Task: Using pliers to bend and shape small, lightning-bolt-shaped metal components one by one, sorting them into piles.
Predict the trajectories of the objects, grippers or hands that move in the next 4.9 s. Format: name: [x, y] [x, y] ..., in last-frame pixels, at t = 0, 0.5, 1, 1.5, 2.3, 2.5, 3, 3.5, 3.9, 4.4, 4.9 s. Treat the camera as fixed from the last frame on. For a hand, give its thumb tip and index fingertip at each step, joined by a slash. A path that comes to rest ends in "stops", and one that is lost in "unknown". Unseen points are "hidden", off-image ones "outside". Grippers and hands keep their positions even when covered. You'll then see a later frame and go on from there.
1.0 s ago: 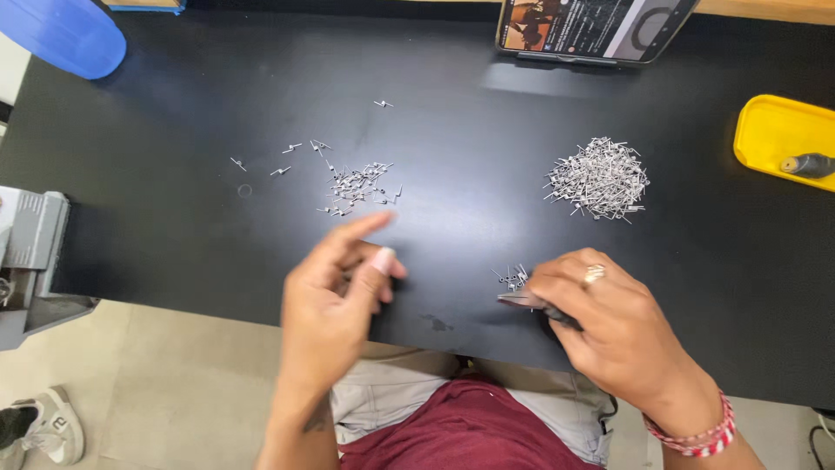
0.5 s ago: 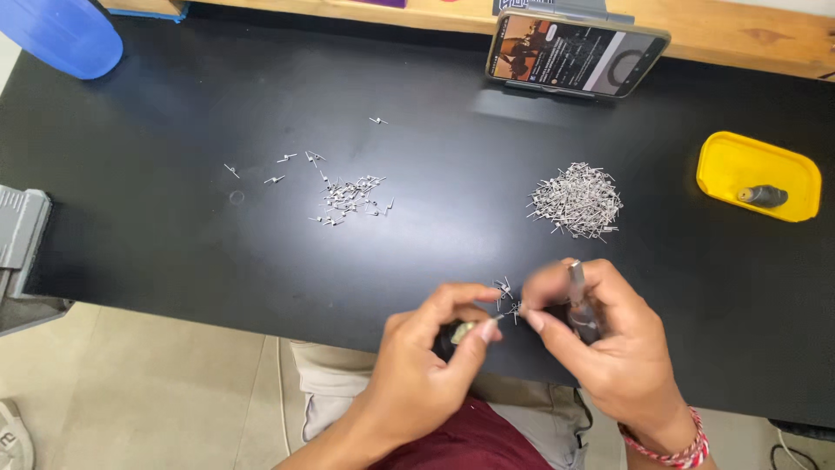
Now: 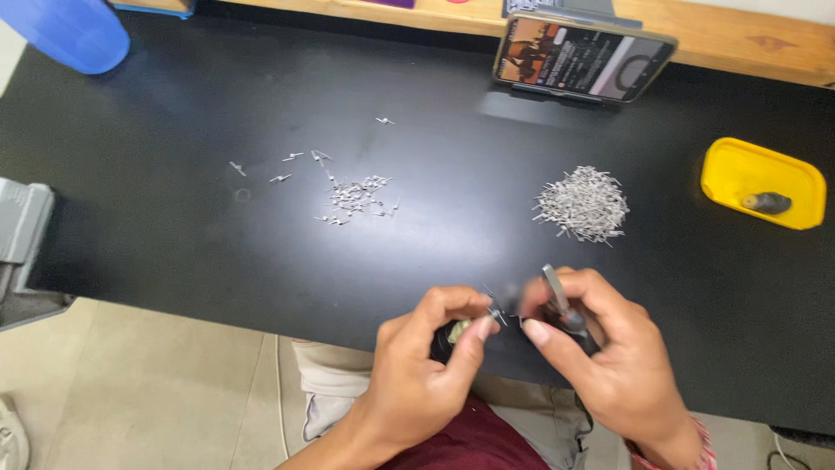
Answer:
black-handled pliers: [564, 303] [515, 327] [513, 333] [506, 349] [518, 349] [564, 330] [584, 310] [545, 340] [565, 328] [584, 309] [559, 317]
black pin tool with yellowish tip: [454, 336] [435, 332] [427, 323] [426, 347] [429, 353] [360, 308] [350, 283] [439, 312] [443, 313] [461, 342] [459, 335]
small lightning-bolt metal piece: [497, 312] [465, 302] [462, 297] [455, 320] [456, 321] [381, 256] hidden hidden hidden hidden hidden
small lightning-bolt metal piece: hidden hidden hidden hidden hidden hidden hidden [517, 311] [517, 311] [515, 324] [490, 308]
left hand: [485, 326]/[481, 301] [453, 305]/[458, 303] [457, 309]/[461, 289] [446, 307]/[449, 324] [441, 328]/[443, 324] [373, 273]/[378, 260] [371, 275]/[380, 240] [449, 321]/[467, 290] [454, 322]/[471, 291] [494, 334]/[503, 326] [476, 316]/[484, 311]
right hand: [529, 328]/[531, 306] [520, 335]/[494, 311] [514, 342]/[498, 313] [514, 363]/[486, 334] [521, 360]/[495, 332] [550, 336]/[540, 313] [563, 316]/[563, 294] [549, 334]/[527, 331] [565, 318]/[547, 314] [527, 324]/[550, 312] [523, 328]/[523, 312]

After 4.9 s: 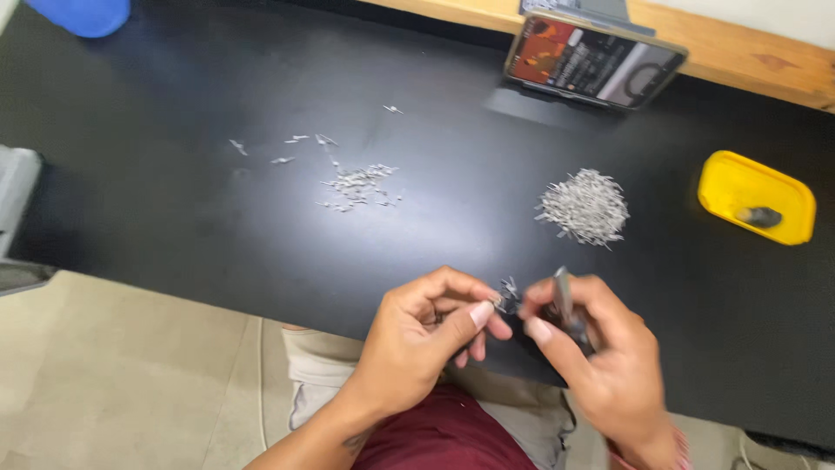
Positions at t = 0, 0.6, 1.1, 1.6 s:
black-handled pliers: [568, 313] [520, 316] [515, 328] [513, 341]
black pin tool with yellowish tip: [467, 326] [442, 325] [428, 316] [426, 325]
small lightning-bolt metal piece: [498, 302] [475, 288] [460, 295] [459, 308]
left hand: [486, 309]/[493, 304] [467, 301]/[475, 289] [466, 309]/[459, 288] [454, 317]/[450, 306]
right hand: [531, 323]/[531, 307] [522, 324]/[502, 302] [519, 338]/[498, 309] [516, 351]/[488, 320]

